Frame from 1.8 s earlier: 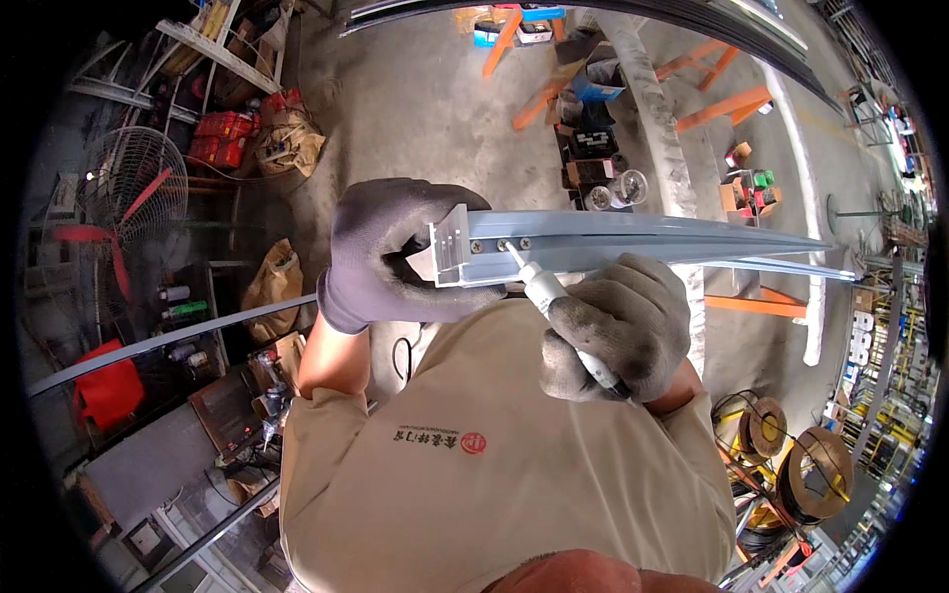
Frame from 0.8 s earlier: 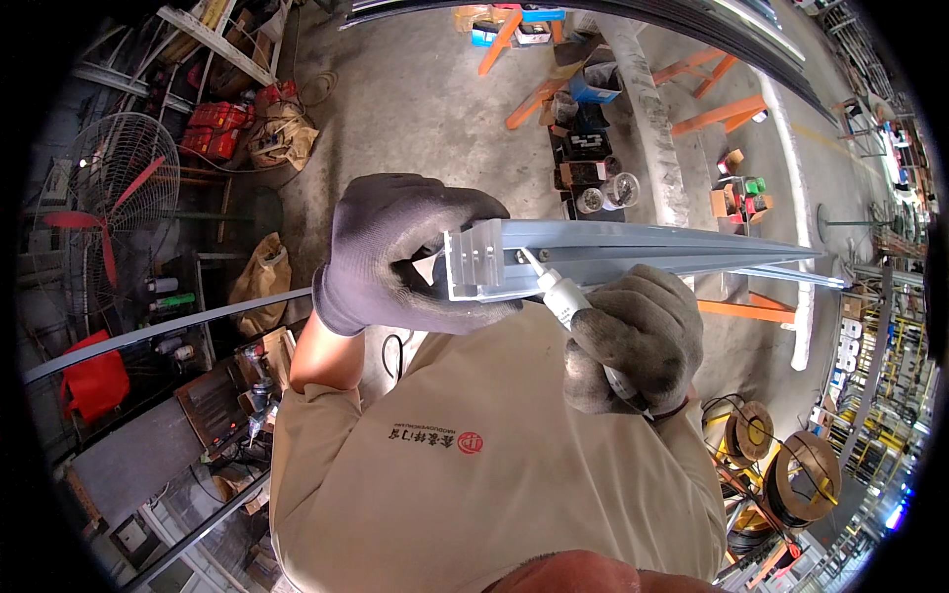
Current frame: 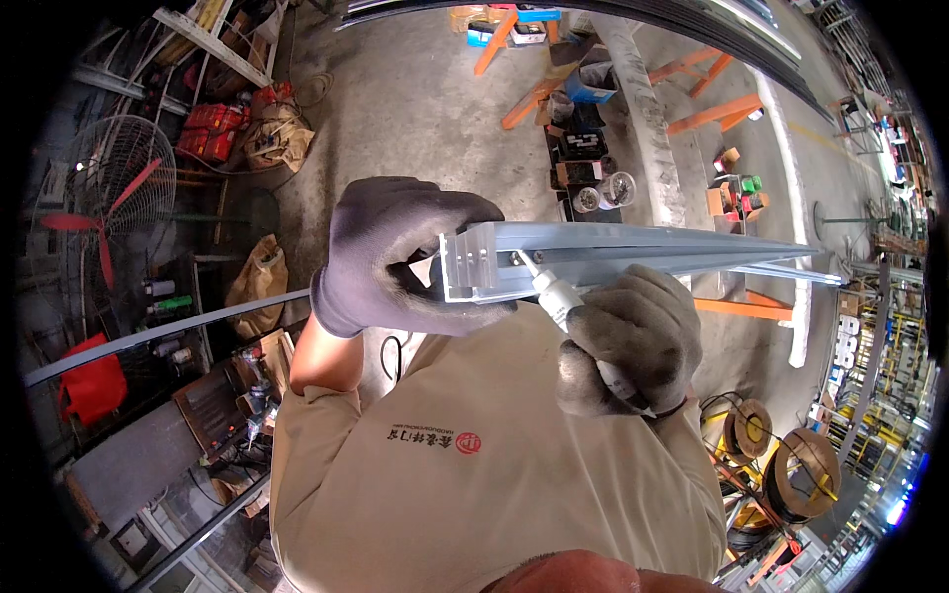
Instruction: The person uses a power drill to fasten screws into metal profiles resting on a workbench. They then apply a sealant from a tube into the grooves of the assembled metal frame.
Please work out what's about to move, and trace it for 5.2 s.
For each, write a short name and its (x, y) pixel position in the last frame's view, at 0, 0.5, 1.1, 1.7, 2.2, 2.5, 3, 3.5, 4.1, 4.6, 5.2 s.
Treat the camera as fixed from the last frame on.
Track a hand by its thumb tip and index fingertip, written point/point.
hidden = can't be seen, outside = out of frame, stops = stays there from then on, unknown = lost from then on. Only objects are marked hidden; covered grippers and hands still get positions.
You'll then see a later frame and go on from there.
white sealant tube with nozzle: (572, 319) (586, 317) (603, 306) (555, 321) (553, 316) (569, 311) (558, 306) (583, 304) (596, 307) (615, 308) (615, 316)
left hand: (504, 304)/(500, 235) (498, 302)/(497, 233) (501, 298)/(498, 228) (502, 302)/(502, 230) (503, 299)/(504, 231) (500, 295)/(503, 228) (495, 295)/(498, 220) (498, 290)/(498, 222) (499, 290)/(499, 220) (477, 296)/(495, 219) (432, 278)/(468, 224)
right hand: (569, 323)/(566, 310) (573, 333)/(576, 301) (591, 331)/(603, 297) (537, 305)/(550, 320) (545, 308)/(548, 311) (560, 321)/(562, 303) (546, 300)/(550, 301) (579, 322)/(572, 293) (587, 322)/(588, 293) (588, 340)/(603, 316) (576, 347)/(588, 322)

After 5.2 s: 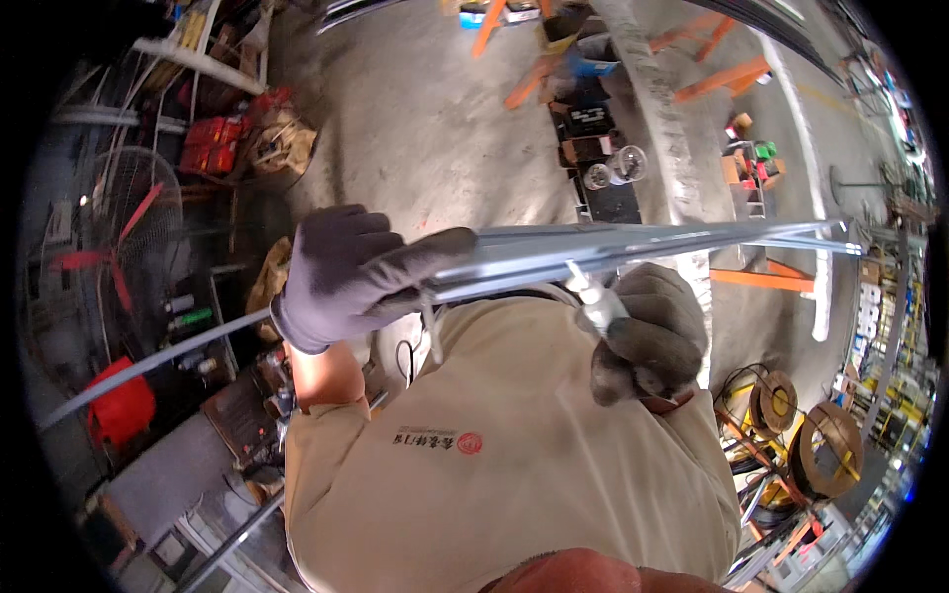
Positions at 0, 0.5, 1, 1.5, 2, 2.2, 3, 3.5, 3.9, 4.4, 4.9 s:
white sealant tube with nozzle: (612, 320) (604, 325) (670, 351) (630, 442) (679, 524) (696, 535) (814, 461) (859, 405) (881, 353) (893, 292) (906, 246)
long grey-blue metal profile: (623, 245) (684, 189) (804, 204) stops
long grey-blue metal profile: (798, 243) (798, 243) (798, 243) (798, 243) (798, 243) (798, 243) (798, 243) (798, 243) (798, 243) (852, 244) (894, 252)
left hand: (423, 290)/(449, 236) (422, 206)/(423, 185) (407, 231)/(406, 233) (505, 305)/(513, 299) (634, 427)/(641, 425) (668, 457)/(673, 455) (801, 399)/(800, 399) (827, 344)/(827, 342) (843, 264)/(840, 267) (855, 241)/(853, 246) (900, 254)/(894, 247)
right hand: (573, 355)/(582, 330) (586, 319)/(591, 296) (656, 346)/(669, 331) (624, 432)/(640, 421) (679, 519)/(691, 514) (698, 531)/(707, 527) (818, 454)/(821, 451) (859, 399)/(861, 396) (881, 353)/(882, 349) (893, 292)/(893, 287) (905, 245)/(905, 241)

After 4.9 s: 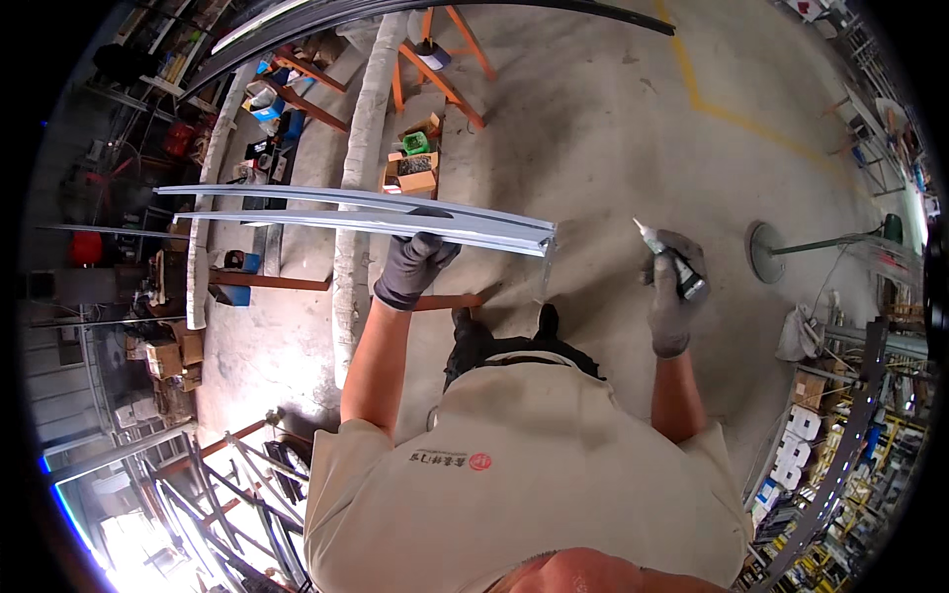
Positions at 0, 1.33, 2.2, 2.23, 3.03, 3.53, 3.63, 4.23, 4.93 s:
white sealant tube with nozzle: (669, 258) (586, 232) (598, 220) (599, 221) (513, 327) (499, 317) (501, 317) (494, 325) (493, 323)
long grey-blue metal profile: (341, 196) (341, 196) (368, 196) (367, 197) (409, 227) (414, 235) (414, 235) (424, 236) (425, 234)
long grey-blue metal profile: (363, 222) (334, 238) (314, 234) stops
left hand: (423, 234)/(445, 223) (482, 276)/(489, 281) (406, 209)/(429, 202) (403, 211)/(426, 200) (372, 225)/(402, 203) (369, 223)/(398, 205) (370, 223)/(398, 204) (390, 229)/(407, 209) (376, 234)/(405, 212)
right hand: (665, 255)/(662, 238) (576, 224)/(586, 220) (524, 262)/(570, 218) (522, 266)/(570, 219) (504, 339)/(505, 310) (476, 330)/(501, 290) stops

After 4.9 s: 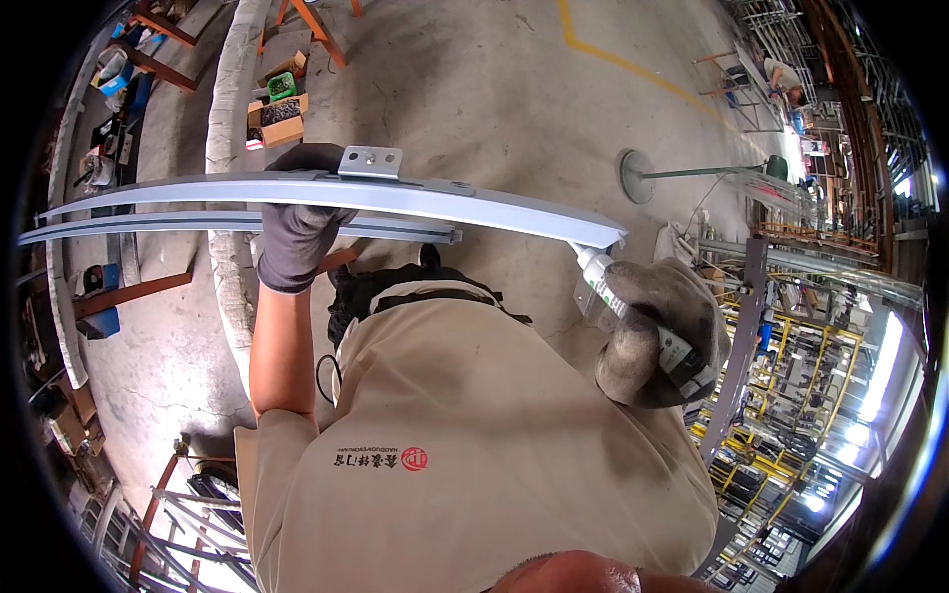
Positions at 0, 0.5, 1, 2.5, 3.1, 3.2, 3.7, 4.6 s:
white sealant tube with nozzle: (632, 311) (641, 308) (604, 326) (599, 315) (602, 306) (602, 304) (606, 303) (605, 310)
left hand: (322, 195)/(344, 158) (328, 189)/(346, 155) (315, 193)/(333, 160) (327, 187)/(338, 157) (348, 184)/(343, 154) (353, 184)/(343, 154) (353, 192)/(334, 158) (345, 189)/(343, 157)
right hand: (628, 320)/(625, 272) (632, 326)/(637, 271) (573, 301)/(592, 299) (564, 327)/(596, 302) (568, 311)/(603, 288) stops

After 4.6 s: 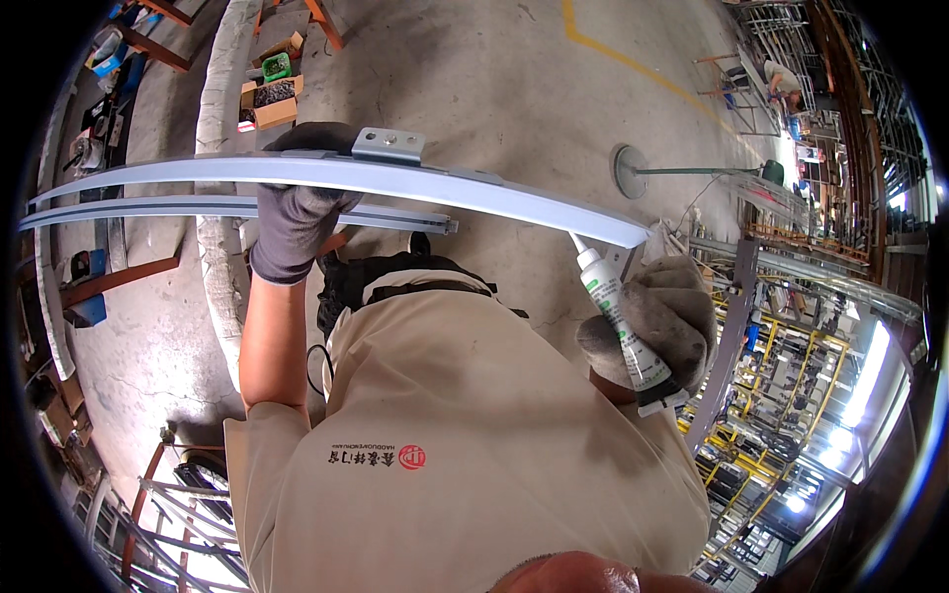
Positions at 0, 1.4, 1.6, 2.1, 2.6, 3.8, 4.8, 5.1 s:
white sealant tube with nozzle: (618, 320) (596, 317) (594, 317) (598, 316) (610, 339) (603, 248) (416, 446) (286, 519)
long grey-blue metal profile: (326, 172) (323, 178) (323, 177) (323, 174) (309, 143) (271, 27) stops
left hand: (344, 180)/(341, 144) (337, 175)/(348, 148) (339, 177)/(346, 151) (334, 175)/(344, 155) (338, 163)/(344, 152) (521, 204)/(537, 160) (352, 458)/(333, 422) (261, 531)/(234, 506)
right hand: (578, 322)/(619, 302) (528, 332)/(591, 297) (529, 327)/(593, 293) (531, 321)/(597, 295) (560, 353)/(607, 328) (605, 263)/(606, 234) (423, 442)/(394, 444) (295, 519)/(270, 517)

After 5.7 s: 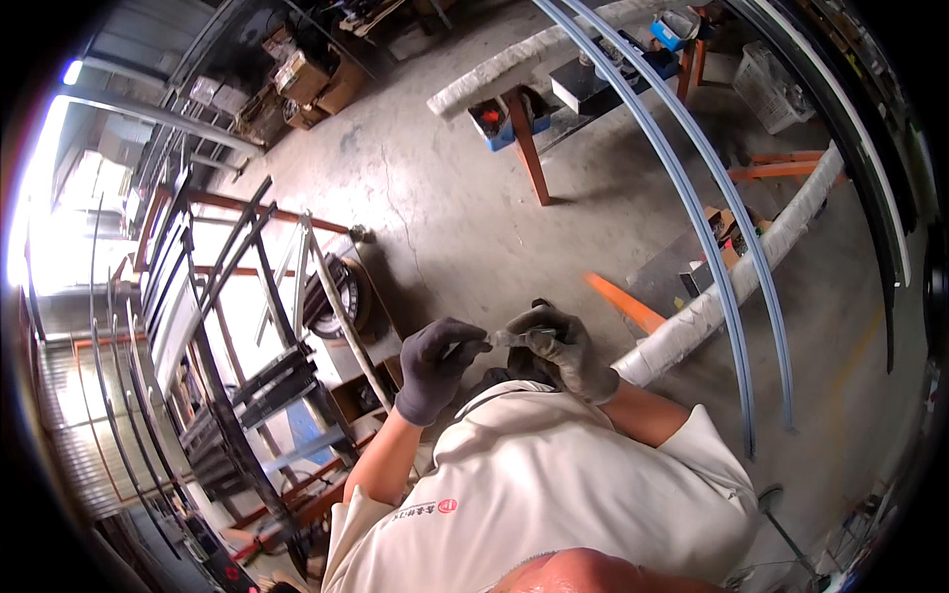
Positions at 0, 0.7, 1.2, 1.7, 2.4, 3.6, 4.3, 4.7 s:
white sealant tube with nozzle: (519, 339) (388, 110) (485, 64) hidden hidden hidden hidden hidden
left hand: (481, 345)/(482, 337) (379, 119)/(395, 115) (349, 149)/(351, 149) (331, 161)/(331, 166) (361, 26)/(362, 27) (445, 15)/(448, 18) (421, 91)/(427, 96) (446, 133)/(453, 137)
right hand: (537, 336)/(513, 330) (392, 114)/(394, 103) (481, 67)/(490, 68) (522, 105)/(531, 114) (414, 77)/(420, 83) (324, 78)/(326, 80) (329, 123)/(332, 126) (348, 165)/(351, 169)

